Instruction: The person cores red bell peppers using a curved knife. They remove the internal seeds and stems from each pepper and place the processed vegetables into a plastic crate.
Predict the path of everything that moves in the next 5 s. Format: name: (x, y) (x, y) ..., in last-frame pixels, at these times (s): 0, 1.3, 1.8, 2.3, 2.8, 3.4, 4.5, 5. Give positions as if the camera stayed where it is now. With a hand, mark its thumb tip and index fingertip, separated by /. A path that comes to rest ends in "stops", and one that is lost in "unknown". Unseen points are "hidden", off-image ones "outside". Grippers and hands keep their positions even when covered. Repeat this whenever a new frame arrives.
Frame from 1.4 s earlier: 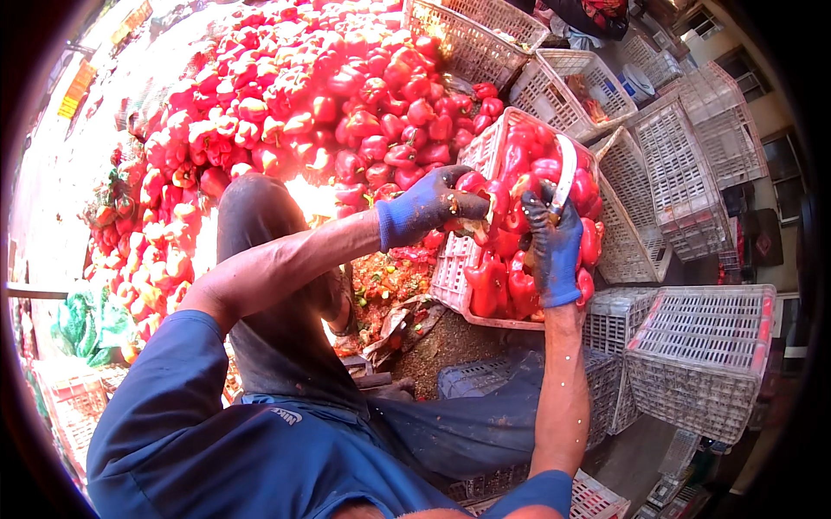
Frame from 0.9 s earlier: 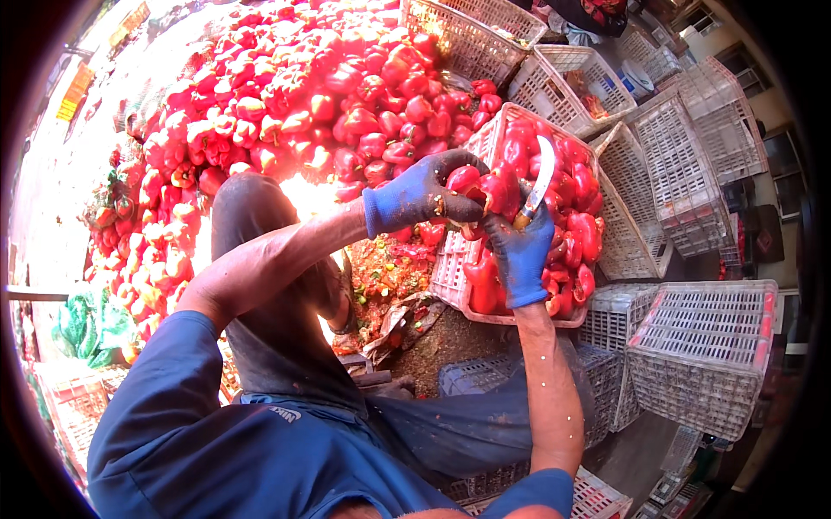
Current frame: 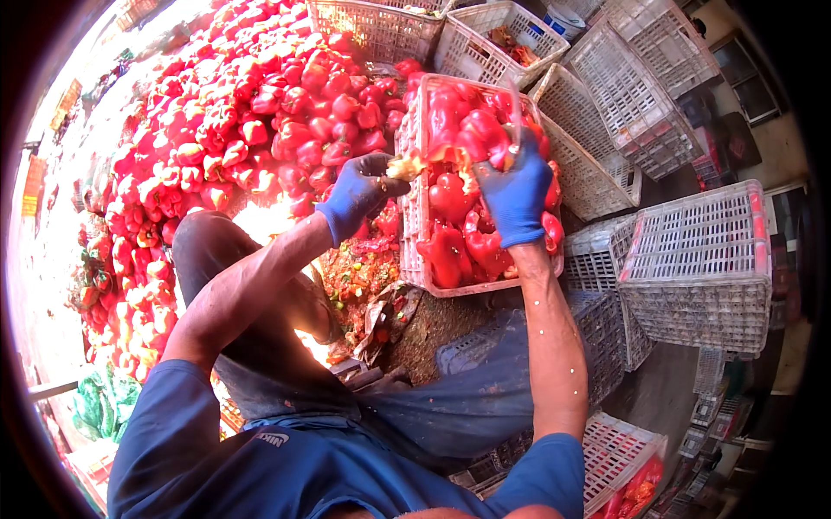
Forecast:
curved knife: (515, 132) (545, 147) (510, 136) (507, 137) (569, 115) (578, 107) hidden hidden
red bell pepper: (435, 162) (464, 204) (474, 162) (483, 159) (501, 136) hidden hidden hidden
left hand: (407, 178)/(405, 175) (463, 240)/(474, 205) (475, 196)/(470, 161) (478, 196)/(477, 159) (509, 162)/(499, 147) (339, 151)/(343, 137) (142, 332)/(141, 335) (234, 275)/(236, 279)
right hand: (475, 165)/(500, 138) (531, 159)/(541, 157) (486, 164)/(488, 144) (481, 171)/(482, 156) (526, 174)/(543, 139) (530, 157)/(523, 123) unknown

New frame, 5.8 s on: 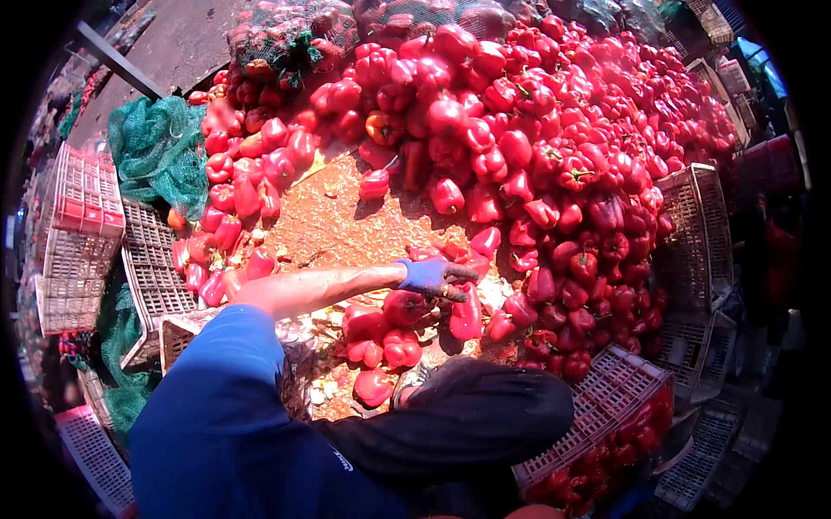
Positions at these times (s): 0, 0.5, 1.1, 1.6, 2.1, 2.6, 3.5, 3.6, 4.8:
curved knife: hidden hidden hidden hidden hidden hidden (647, 447) (650, 444) (638, 496)
left hand: (460, 291)/(471, 265) (503, 128)/(474, 110) (518, 193)/(521, 171) (549, 122)/(537, 120) (515, 220)/(509, 209) (534, 163)/(541, 156) (502, 154)/(493, 128) (493, 153)/(489, 128) (496, 360)/(528, 342)

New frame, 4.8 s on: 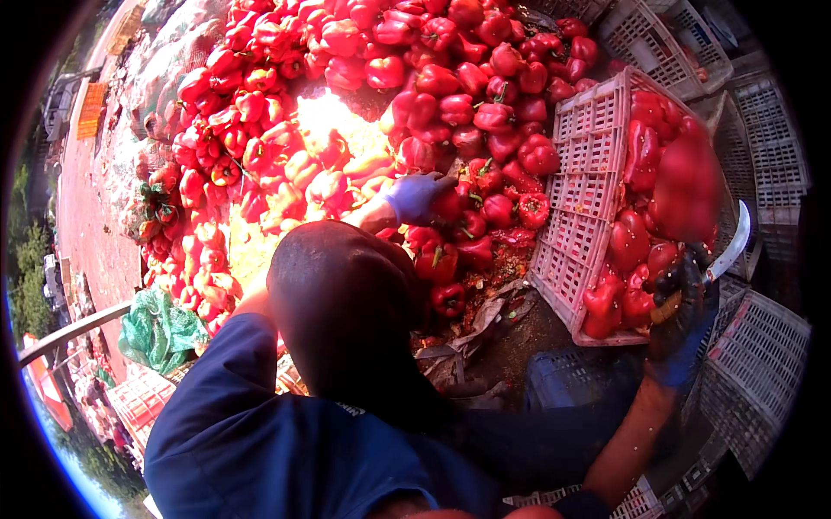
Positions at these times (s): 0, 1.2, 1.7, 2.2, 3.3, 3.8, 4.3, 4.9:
curved knife: (725, 257) (767, 336) (678, 281) (676, 286) (725, 287) (709, 290) (738, 316) (740, 314)
red bell pepper: (445, 205) (448, 177) (658, 235) (679, 276) (659, 301) (658, 287) (676, 250) (660, 162)
left hand: (443, 225)/(459, 183) (460, 198)/(452, 154) (646, 284)/(677, 169) (672, 315)/(707, 238) (688, 294)/(692, 264) (635, 287)/(688, 230) (662, 117)/(649, 117) (683, 141)/(663, 108)
right hand: (690, 264)/(690, 242) (752, 335)/(745, 312) (641, 308)/(665, 267) (621, 303)/(648, 275) (681, 314)/(669, 301) (660, 309)/(681, 276) (691, 320)/(716, 295) (711, 313)/(736, 303)

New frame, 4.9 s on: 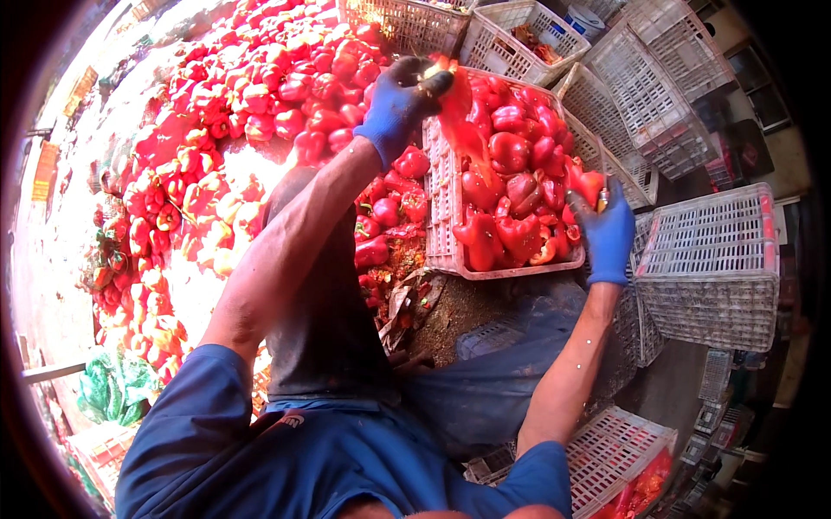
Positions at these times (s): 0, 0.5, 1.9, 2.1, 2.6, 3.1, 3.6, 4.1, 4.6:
curved knife: (604, 182) (521, 157) (529, 158) (463, 163) (530, 155) (557, 148) (598, 158) (613, 170) (588, 172)
red bell pepper: (448, 97) (483, 124) (477, 168) (473, 156) (485, 164) (459, 134) hidden hidden hidden
left hand: (450, 73)/(442, 67) (474, 108)/(481, 107) (480, 187)/(489, 158) (476, 163)/(490, 143) (484, 182)/(501, 154) (470, 144)/(477, 120) (189, 371)/(187, 366) (300, 239)/(288, 213) (309, 229)/(292, 217)
right hand: (571, 193)/(598, 179) (482, 176)/(501, 156) (492, 178)/(500, 168) (460, 192)/(467, 179) (492, 175)/(504, 154) (521, 167)/(531, 159) (572, 172)/(574, 163) (594, 205)/(581, 177) (560, 185)/(562, 177)

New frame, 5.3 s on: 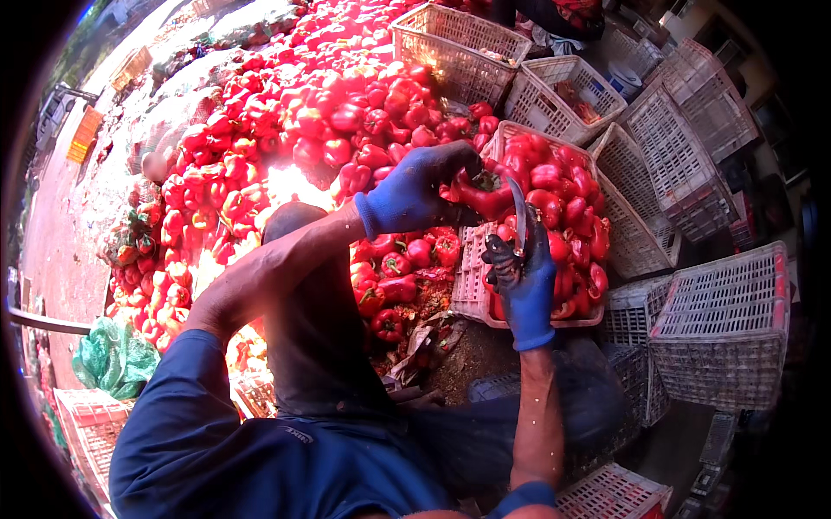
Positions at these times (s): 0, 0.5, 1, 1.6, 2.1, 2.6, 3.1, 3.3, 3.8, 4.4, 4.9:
curved knife: (519, 223) (541, 214) (536, 228) (566, 229) (564, 236) (616, 239) (585, 303) (537, 285) (638, 305) (629, 274) (593, 256)
red bell pepper: (479, 192) (483, 205) (500, 225) (501, 233) (502, 243) (415, 114) (470, 171) (494, 194) (490, 252) (488, 249) (492, 216)
left hand: (476, 221)/(483, 174) (467, 218)/(476, 180) (493, 239)/(493, 205) (483, 232)/(486, 216) (486, 240)/(496, 205) (430, 112)/(427, 107) (485, 186)/(482, 164) (505, 213)/(508, 184) (489, 269)/(504, 250) (481, 265)/(505, 244) (488, 231)/(505, 202)
right hand: (491, 245)/(523, 209) (505, 235)/(517, 209) (483, 252)/(519, 210) (527, 241)/(527, 243) (519, 239)/(524, 235) (567, 233)/(576, 230) (562, 303)/(582, 308) (516, 296)/(543, 301) (609, 303)/(625, 314) (615, 260)/(620, 282) (578, 253)/(582, 266)

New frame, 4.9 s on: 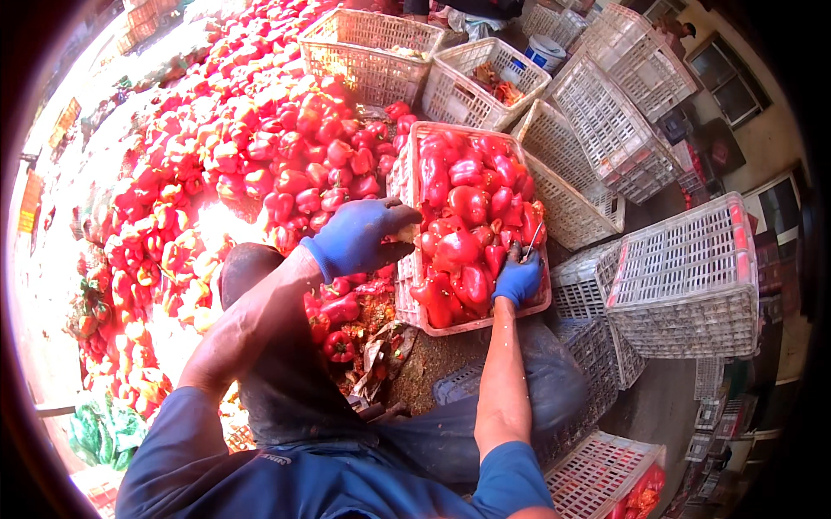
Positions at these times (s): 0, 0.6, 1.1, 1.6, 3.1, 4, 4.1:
curved knife: (532, 243) (482, 220) (489, 220) (489, 225) (397, 217) (450, 247) (454, 247)
red bell pepper: hidden (341, 309) (341, 309) (349, 303) (335, 208) (390, 268) (389, 268)
left hand: (406, 250)/(419, 217) (197, 504)/(195, 491) (249, 223)/(252, 213) (344, 299)/(354, 284) (374, 230)/(359, 163) (389, 270)/(406, 237) (385, 269)/(405, 240)
right hand: (516, 243)/(522, 254) (465, 222)/(482, 228) (477, 223)/(487, 228) (476, 227)/(488, 232) (390, 245)/(411, 210) (406, 274)/(423, 233) (410, 275)/(422, 237)

